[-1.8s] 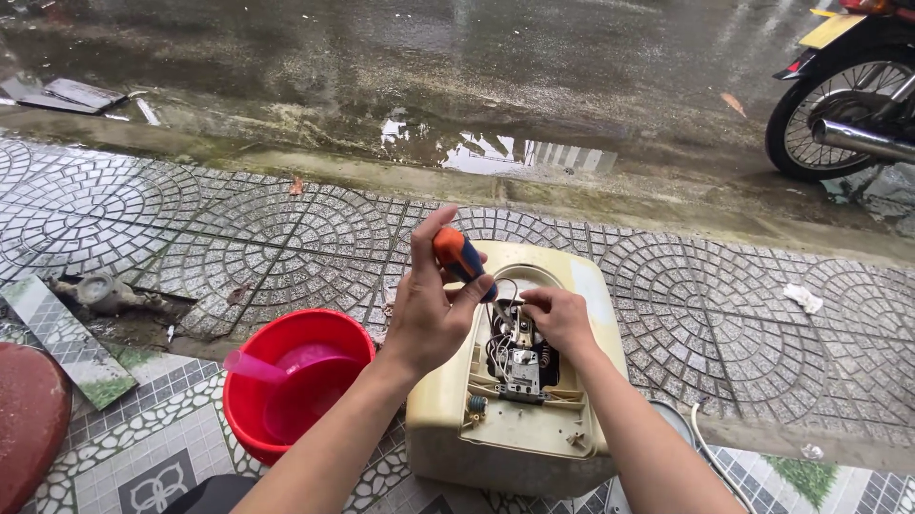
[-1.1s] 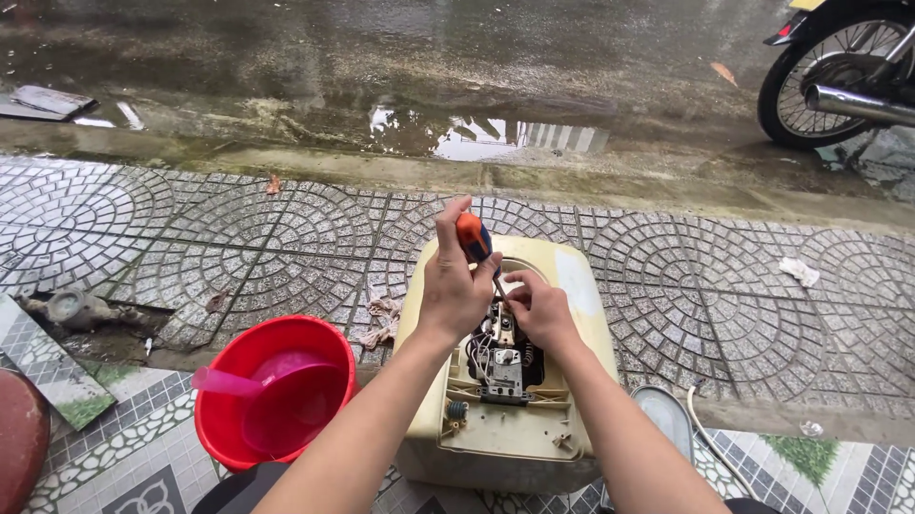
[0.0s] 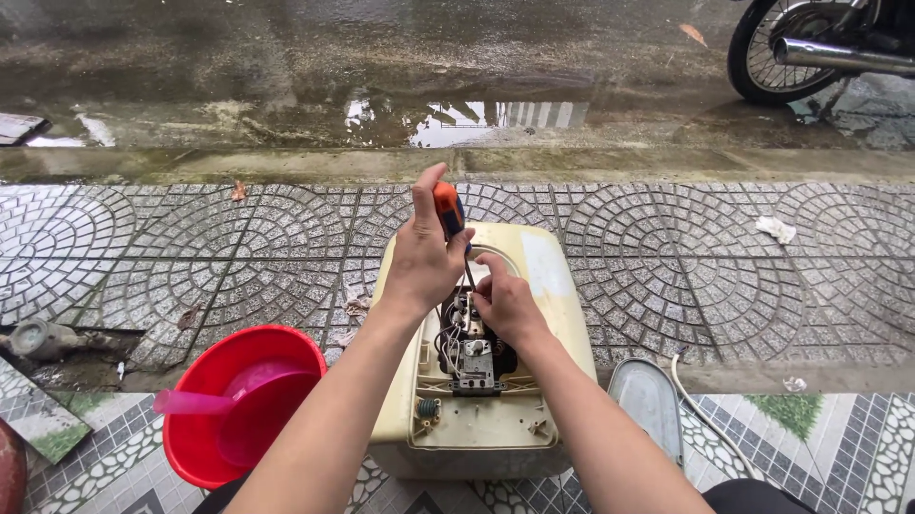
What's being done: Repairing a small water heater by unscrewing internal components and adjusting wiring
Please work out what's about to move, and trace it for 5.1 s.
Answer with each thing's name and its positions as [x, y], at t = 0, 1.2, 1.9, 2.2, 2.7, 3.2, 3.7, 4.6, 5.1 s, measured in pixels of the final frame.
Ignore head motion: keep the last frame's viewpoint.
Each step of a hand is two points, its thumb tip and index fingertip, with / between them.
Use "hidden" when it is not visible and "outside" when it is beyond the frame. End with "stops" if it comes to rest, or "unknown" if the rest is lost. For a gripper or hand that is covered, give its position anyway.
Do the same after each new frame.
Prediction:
orange and blue screwdriver: [457, 236] [478, 226] [473, 227] [475, 223] [480, 222] [475, 217] stops
left hand: [470, 232]/[443, 168] [501, 209]/[492, 169] [502, 212]/[490, 183] [503, 206]/[492, 170] [508, 207]/[500, 171] [492, 196]/[495, 166] [497, 206]/[501, 165] [495, 205]/[494, 170] [487, 199]/[494, 167]

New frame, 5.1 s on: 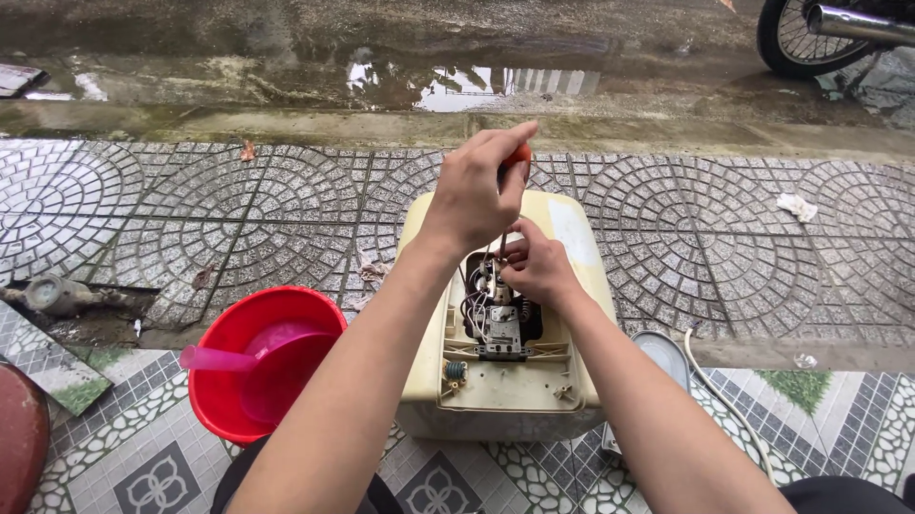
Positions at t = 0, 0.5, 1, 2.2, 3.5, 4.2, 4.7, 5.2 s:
orange and blue screwdriver: [510, 186] [507, 188] [522, 192] [532, 208] [694, 405] [694, 380] stops
cream water heater: [502, 320] [502, 320] [502, 320] [502, 320] [502, 320] [500, 306] stops
left hand: [528, 163]/[538, 129] [509, 158]/[517, 121] [515, 176]/[531, 131] [503, 168]/[514, 133] [399, 315]/[378, 300] [384, 339]/[410, 351] [384, 347]/[404, 360] [375, 369]/[392, 382]
right hand: [506, 270]/[504, 235] [552, 244]/[551, 208] [554, 238]/[554, 209] [499, 267]/[496, 220] [681, 428]/[687, 419] [623, 313]/[616, 311] [558, 320]/[613, 279] [557, 325]/[610, 280]

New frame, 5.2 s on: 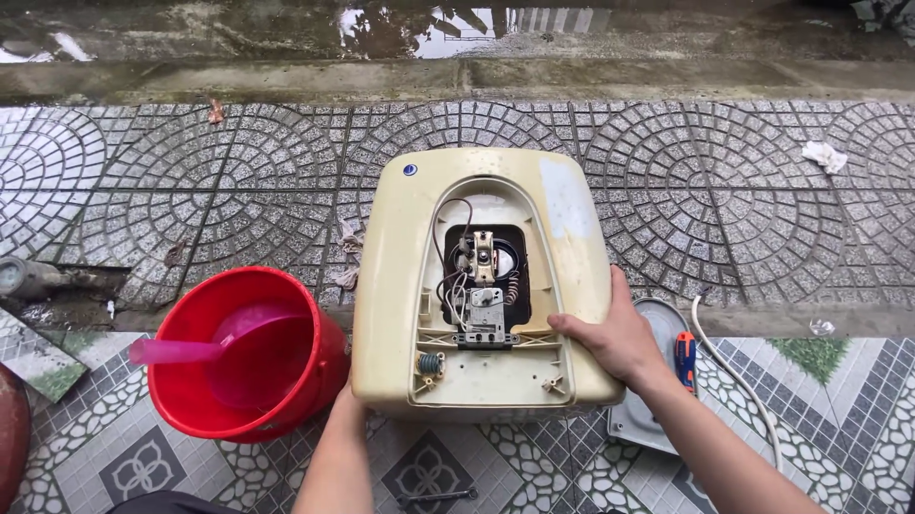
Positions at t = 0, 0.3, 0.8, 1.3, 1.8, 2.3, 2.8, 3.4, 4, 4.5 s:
cream water heater: [485, 283] [487, 286] [489, 288] [541, 289] [513, 272] [480, 269] [487, 279] [468, 276] [486, 280] [486, 280]
red plastic bucket: [243, 354] [243, 354] [243, 354] [243, 354] [243, 354] [243, 354] [243, 354] [243, 354] [230, 367] [210, 351]
left hand: [348, 359]/[370, 368] [352, 357]/[372, 369] [382, 293]/[395, 319] [408, 301]/[411, 333] [412, 281]/[390, 307] [379, 292]/[331, 291] [402, 295]/[360, 284] [413, 298]/[382, 306] [337, 363]/[312, 321] [277, 390]/[265, 334]
right hand: [538, 320]/[603, 261] [541, 324]/[606, 262] [540, 326]/[608, 264] [626, 321]/[638, 270] [641, 327]/[620, 321] [619, 303]/[602, 329] [579, 331]/[552, 345] [627, 229]/[599, 242] [502, 278]/[566, 221] [524, 268]/[578, 215]

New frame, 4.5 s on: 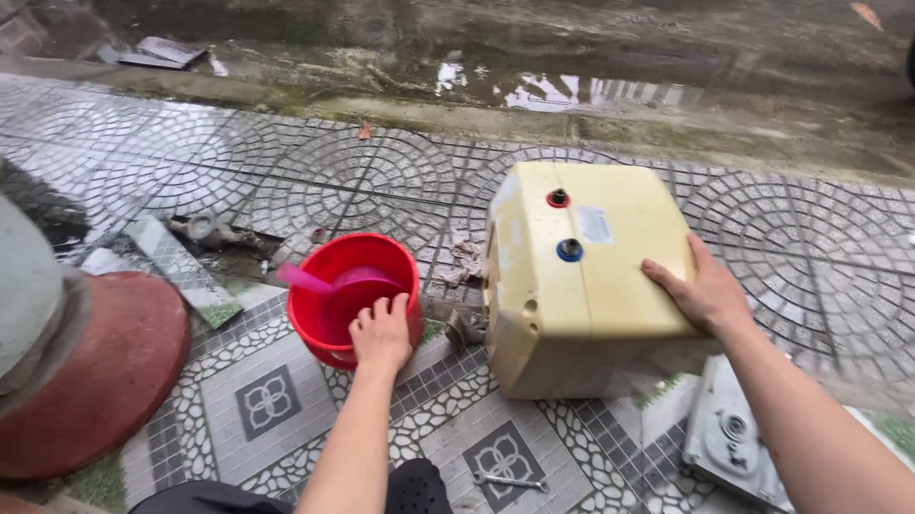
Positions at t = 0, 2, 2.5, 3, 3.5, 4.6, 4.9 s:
white power cable with exposed wires: hidden [905, 107] [389, 207] [353, 199] [453, 253] [531, 352] [525, 368]
left hand: [401, 342]/[401, 295] [622, 262]/[585, 254] [334, 133]/[368, 150] [547, 318]/[545, 292] [514, 346]/[506, 332] [587, 235]/[578, 228] [605, 232]/[597, 220]
right hand: [643, 265]/[690, 235] outside [573, 294]/[564, 284] [427, 216]/[411, 212] [501, 241]/[481, 224] [582, 224]/[572, 219] [602, 215]/[592, 207]

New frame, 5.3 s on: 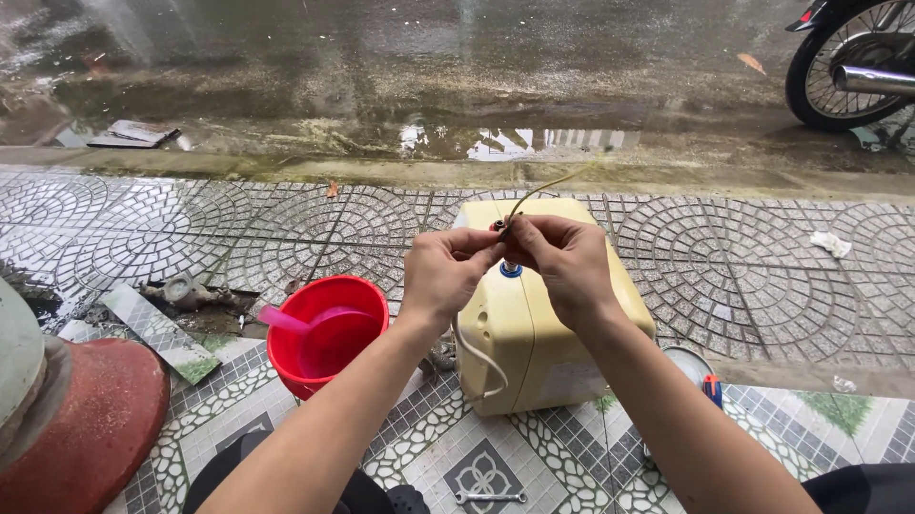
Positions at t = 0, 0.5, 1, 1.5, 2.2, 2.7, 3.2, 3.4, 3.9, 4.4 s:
white power cable with exposed wires: [462, 336] [490, 337] [485, 342] [499, 325] [523, 305] [515, 307] [517, 307] [511, 305] [523, 293] [538, 302]
left hand: [514, 243]/[508, 233] [529, 243]/[510, 242] [531, 244]/[517, 242] [526, 235]/[525, 243] [528, 222]/[537, 234] [525, 222]/[524, 234] [539, 234]/[538, 247] [541, 237]/[534, 248] [538, 231]/[537, 240] [528, 224]/[527, 231]
right hand: [512, 218]/[507, 223] [531, 224]/[525, 226] [527, 238]/[527, 230] [536, 232]/[533, 225] [543, 219]/[537, 195] [528, 233]/[528, 210] [558, 224]/[549, 213] [550, 223]/[547, 215] [539, 215]/[532, 215] [543, 224]/[530, 235]

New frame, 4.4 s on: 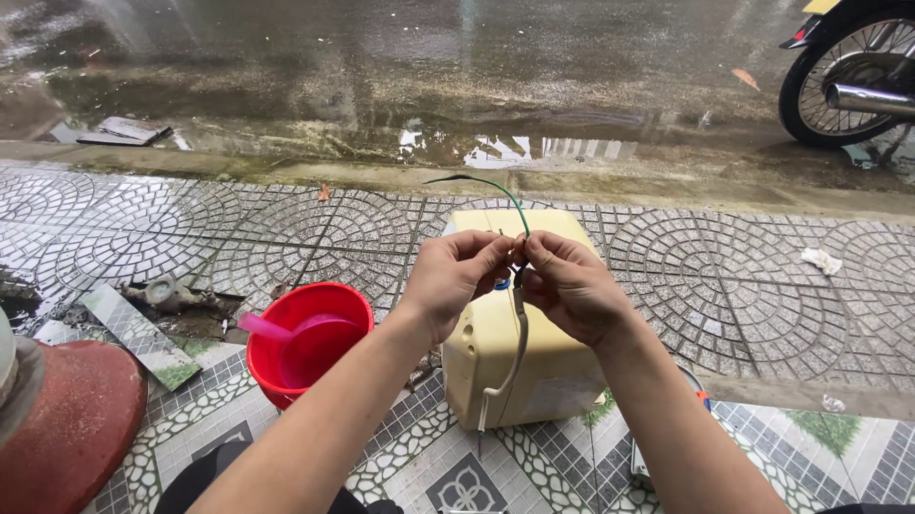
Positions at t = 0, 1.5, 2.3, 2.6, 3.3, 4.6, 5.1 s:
white power cable with exposed wires: [522, 317] [542, 315] [495, 262] [559, 320] [552, 349] [522, 315] [534, 363]
left hand: [514, 237]/[513, 243] [503, 235]/[496, 235] [487, 262]/[491, 261] [505, 257]/[502, 250] [489, 251]/[486, 256] [502, 234]/[507, 241] [506, 229]/[501, 235]
right hand: [529, 237]/[515, 247] [508, 250]/[506, 239] [501, 263]/[492, 258] [516, 262]/[512, 254] [504, 269]/[495, 257] [513, 248]/[522, 228] [504, 257]/[502, 224]

